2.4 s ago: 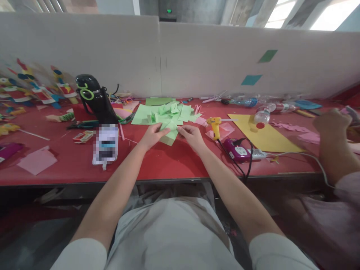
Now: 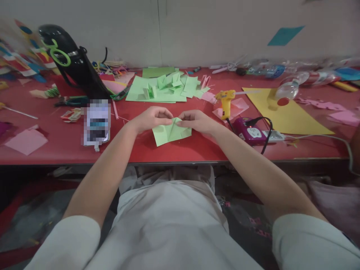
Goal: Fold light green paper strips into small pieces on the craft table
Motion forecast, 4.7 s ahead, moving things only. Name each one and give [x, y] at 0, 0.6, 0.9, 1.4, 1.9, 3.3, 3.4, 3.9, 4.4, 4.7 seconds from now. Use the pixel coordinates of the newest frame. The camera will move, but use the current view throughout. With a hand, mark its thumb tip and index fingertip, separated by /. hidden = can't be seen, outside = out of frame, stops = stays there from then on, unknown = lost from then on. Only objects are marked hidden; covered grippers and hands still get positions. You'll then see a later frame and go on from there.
light green folded paper: [172, 132] [169, 137] [170, 138] [170, 136] [171, 127] [179, 124] [179, 124] [175, 128] [170, 130] [172, 132]
left hand: [174, 123]/[173, 120] [176, 129]/[175, 127] [176, 124]/[173, 129] [174, 121]/[172, 127] [175, 112]/[172, 116] [175, 112]/[171, 111] [176, 113]/[171, 110] [176, 115]/[175, 111] [174, 116]/[172, 113] [177, 119]/[174, 115]
right hand: [174, 124]/[177, 125] [173, 124]/[178, 127] [174, 122]/[178, 127] [176, 122]/[179, 126] [178, 117]/[177, 113] [179, 118]/[179, 115] [178, 118]/[179, 114] [193, 100]/[182, 110] [184, 118]/[180, 110] [183, 122]/[177, 115]

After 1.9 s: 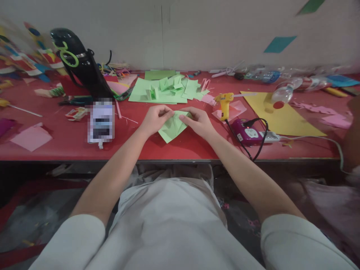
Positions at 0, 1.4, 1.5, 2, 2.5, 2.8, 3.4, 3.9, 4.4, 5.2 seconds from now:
light green folded paper: [173, 127] [180, 124] [181, 124] [176, 127] [172, 129] [173, 131] [174, 133] [173, 131] [175, 131] [174, 125]
right hand: [180, 116]/[178, 113] [180, 118]/[180, 115] [180, 118]/[180, 115] [194, 101]/[183, 111] [185, 117]/[182, 111] [184, 122]/[179, 115] [184, 122]/[180, 120] [181, 121]/[181, 120] [180, 120]/[182, 124] [179, 120]/[179, 120]

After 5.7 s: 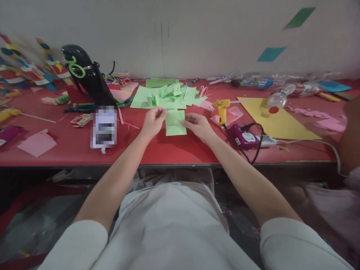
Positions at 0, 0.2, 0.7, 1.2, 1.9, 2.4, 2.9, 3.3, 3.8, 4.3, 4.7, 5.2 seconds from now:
light green folded paper: [175, 123] [178, 124] [176, 126] [173, 115] [178, 118] [173, 116] [173, 116] [172, 116] [171, 116] [171, 117] [170, 118] [176, 116]
left hand: [169, 111]/[166, 114] [170, 115]/[166, 114] [175, 122]/[173, 115] [169, 117]/[171, 119] [178, 121]/[170, 113] [176, 120]/[166, 106] [176, 122]/[165, 104] [176, 122]/[166, 104] [175, 121]/[165, 104] [176, 121]/[165, 105] [176, 121]/[165, 105] [179, 123]/[167, 106]
right hand: [180, 122]/[181, 120] [181, 121]/[183, 120] [178, 125]/[179, 121] [187, 113]/[189, 117] [183, 117]/[185, 122] [180, 121]/[179, 124] [179, 121]/[178, 125] [179, 121]/[178, 126] [179, 122]/[177, 123] [179, 123]/[176, 124] [178, 123]/[176, 123] [182, 118]/[183, 122]

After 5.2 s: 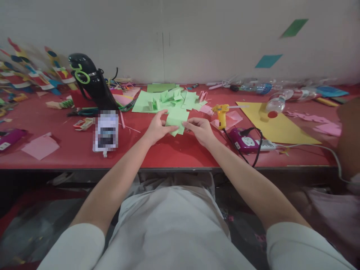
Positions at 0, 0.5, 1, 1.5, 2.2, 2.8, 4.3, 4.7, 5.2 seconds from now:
left hand: [180, 127]/[168, 111] [179, 124]/[173, 119] [176, 121]/[174, 119] [176, 118]/[175, 117] [181, 126]/[177, 124] [177, 120]/[174, 126] [179, 125]/[176, 126] [177, 124]/[174, 120] [176, 130]/[172, 116]
right hand: [183, 123]/[184, 126] [184, 120]/[186, 122] [185, 119]/[186, 122] [185, 118]/[187, 122] [185, 119]/[186, 122] [187, 117]/[188, 121] [185, 119]/[186, 123] [183, 122]/[184, 125] [185, 121]/[187, 117]

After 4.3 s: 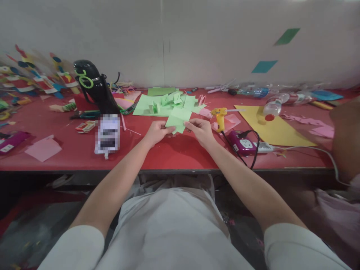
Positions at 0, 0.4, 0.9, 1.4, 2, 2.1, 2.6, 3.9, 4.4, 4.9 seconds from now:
light green folded paper: [178, 120] [177, 121] [178, 127] [177, 123] [176, 125] [176, 125] [178, 127] [168, 127] [169, 126] [167, 130]
left hand: [178, 128]/[176, 129] [176, 127]/[174, 123] [176, 133]/[172, 119] [174, 129]/[171, 120] [165, 125]/[171, 123] [166, 126]/[173, 124] [170, 129]/[169, 124] [164, 133]/[164, 130] [169, 130]/[167, 128] [164, 132]/[164, 126]
right hand: [184, 122]/[186, 126] [182, 125]/[184, 128] [184, 124]/[186, 120] [185, 123]/[189, 119] [188, 119]/[190, 123] [185, 120]/[187, 123] [182, 129]/[184, 124] [172, 135]/[172, 132] [175, 138]/[167, 131] [172, 138]/[167, 131]

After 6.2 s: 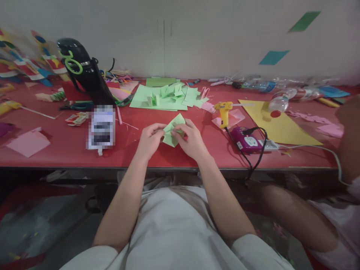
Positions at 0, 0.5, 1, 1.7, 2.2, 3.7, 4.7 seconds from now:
left hand: [165, 131]/[169, 127] [167, 130]/[170, 125] [165, 132]/[168, 131] [170, 130]/[170, 131] [170, 131]/[168, 128] [171, 131]/[167, 127] [171, 137]/[169, 136]
right hand: [174, 132]/[173, 133] [172, 134]/[174, 132] [173, 133]/[173, 132] [174, 133]/[174, 132] [174, 133]/[175, 132] [178, 130]/[181, 127] [179, 133]/[182, 132]

